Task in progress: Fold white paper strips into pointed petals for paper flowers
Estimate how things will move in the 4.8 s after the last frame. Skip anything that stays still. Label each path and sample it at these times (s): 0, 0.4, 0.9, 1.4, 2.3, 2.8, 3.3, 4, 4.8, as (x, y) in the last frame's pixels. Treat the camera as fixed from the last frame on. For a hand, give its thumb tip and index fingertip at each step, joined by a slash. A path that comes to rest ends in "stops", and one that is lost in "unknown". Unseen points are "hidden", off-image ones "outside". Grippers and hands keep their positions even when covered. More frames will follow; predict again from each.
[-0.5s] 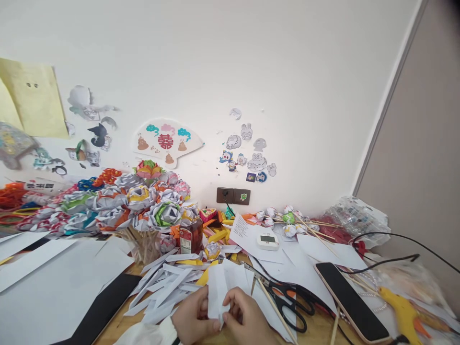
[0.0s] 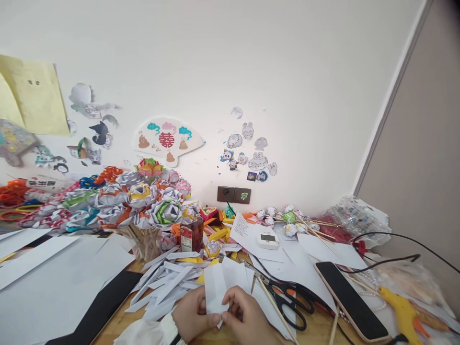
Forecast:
small white folded paper piece: (216, 292) (215, 292) (211, 291) (219, 298) (219, 287) (214, 304) (223, 303) (214, 302) (220, 296)
left hand: (224, 320)/(225, 305) (226, 312)/(224, 300) (223, 304)/(221, 291) (233, 331)/(230, 313) (224, 297)/(228, 301) (218, 296)/(224, 300) (223, 307)/(223, 301) (218, 291)/(217, 290) (213, 337)/(225, 304)
right hand: (229, 318)/(223, 307) (226, 318)/(222, 306) (224, 321)/(216, 301) (223, 319)/(220, 294) (222, 319)/(227, 276) (238, 288)/(233, 293) (235, 288)/(230, 283) (217, 328)/(212, 329) (227, 314)/(225, 318)

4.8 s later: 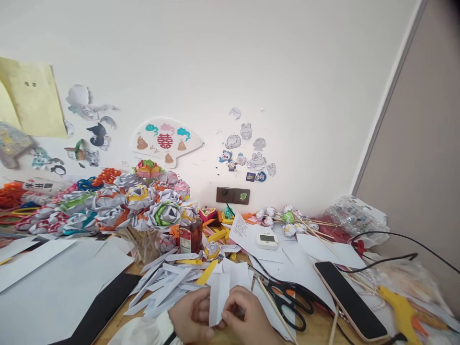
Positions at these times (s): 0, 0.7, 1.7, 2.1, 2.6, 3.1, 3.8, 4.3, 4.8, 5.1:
left hand: (213, 339)/(224, 306) (219, 304)/(220, 314) (224, 302)/(224, 320) (226, 302)/(224, 318) (227, 305)/(224, 319) (226, 299)/(222, 313) (225, 310)/(224, 321) (224, 309)/(227, 324) (222, 310)/(224, 335) (223, 308)/(224, 327)
right hand: (227, 316)/(224, 320) (223, 311)/(224, 314) (221, 309)/(223, 305) (220, 311)/(222, 300) (221, 314)/(222, 304) (221, 315)/(220, 302) (216, 320)/(222, 296) (224, 317)/(219, 299) stops

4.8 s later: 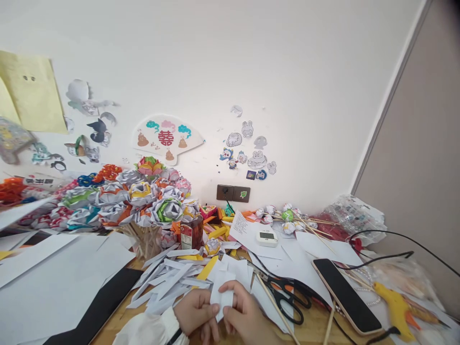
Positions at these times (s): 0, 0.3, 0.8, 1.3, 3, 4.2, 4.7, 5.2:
left hand: (222, 303)/(224, 327) (224, 302)/(224, 320) (225, 303)/(223, 317) (224, 308)/(222, 323) (225, 302)/(223, 310) (214, 285)/(209, 300) (212, 281)/(218, 274) (212, 281)/(218, 279)
right hand: (226, 311)/(220, 294) (224, 309)/(221, 293) (216, 320)/(218, 293) (218, 324)/(216, 296) unknown

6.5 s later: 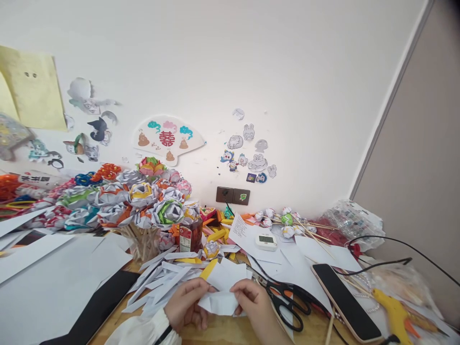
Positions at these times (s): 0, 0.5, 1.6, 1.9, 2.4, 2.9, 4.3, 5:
small white folded paper piece: (218, 303) (216, 313) (219, 319) (220, 321) (220, 321) (218, 317) (218, 321) (220, 303)
left hand: (212, 285)/(212, 295) (220, 299)/(217, 310) (220, 306)/(218, 312) (219, 309)/(220, 313) (215, 309)/(222, 311) (215, 305)/(216, 307) (216, 306)/(219, 310) (216, 296)/(213, 307)
right hand: (232, 289)/(231, 293) (230, 298)/(226, 299) (227, 307)/(223, 303) (225, 307)/(224, 310) (228, 309)/(224, 308) (230, 308)/(227, 302) (227, 308)/(224, 310) (234, 295)/(229, 287)

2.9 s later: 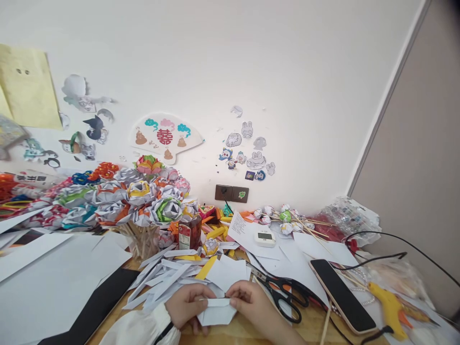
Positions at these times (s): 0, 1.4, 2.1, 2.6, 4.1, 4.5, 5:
small white folded paper piece: (217, 311) (218, 315) (219, 298) (223, 310) (220, 293) (220, 296) (219, 298)
left hand: (214, 300)/(215, 302) (215, 301)/(219, 305) (215, 291)/(212, 302) (224, 306)/(215, 314) (214, 286)/(215, 284) (212, 287)/(215, 287) (215, 292)/(212, 292)
right hand: (230, 302)/(226, 297) (226, 303)/(224, 305) (233, 290)/(228, 283) (227, 304)/(223, 290) (234, 287)/(230, 284) (233, 290)/(229, 289) (232, 290)/(228, 291)

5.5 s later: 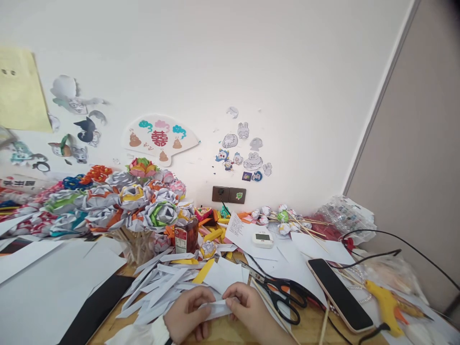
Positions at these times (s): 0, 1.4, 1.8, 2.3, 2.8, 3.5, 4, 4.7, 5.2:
left hand: (216, 303)/(213, 304) (216, 304)/(215, 311) (213, 312)/(215, 309) (211, 311)/(218, 308) (217, 307)/(216, 313) (218, 305)/(216, 314) (216, 302)/(213, 309) (217, 306)/(217, 304) (217, 305)/(218, 306)
right hand: (225, 301)/(223, 301) (228, 307)/(224, 301) (229, 305)/(225, 300) (229, 305)/(224, 302) (229, 306)/(223, 303) (225, 305)/(221, 301) (225, 306)/(221, 300) (226, 305)/(221, 302) (224, 313)/(223, 310)

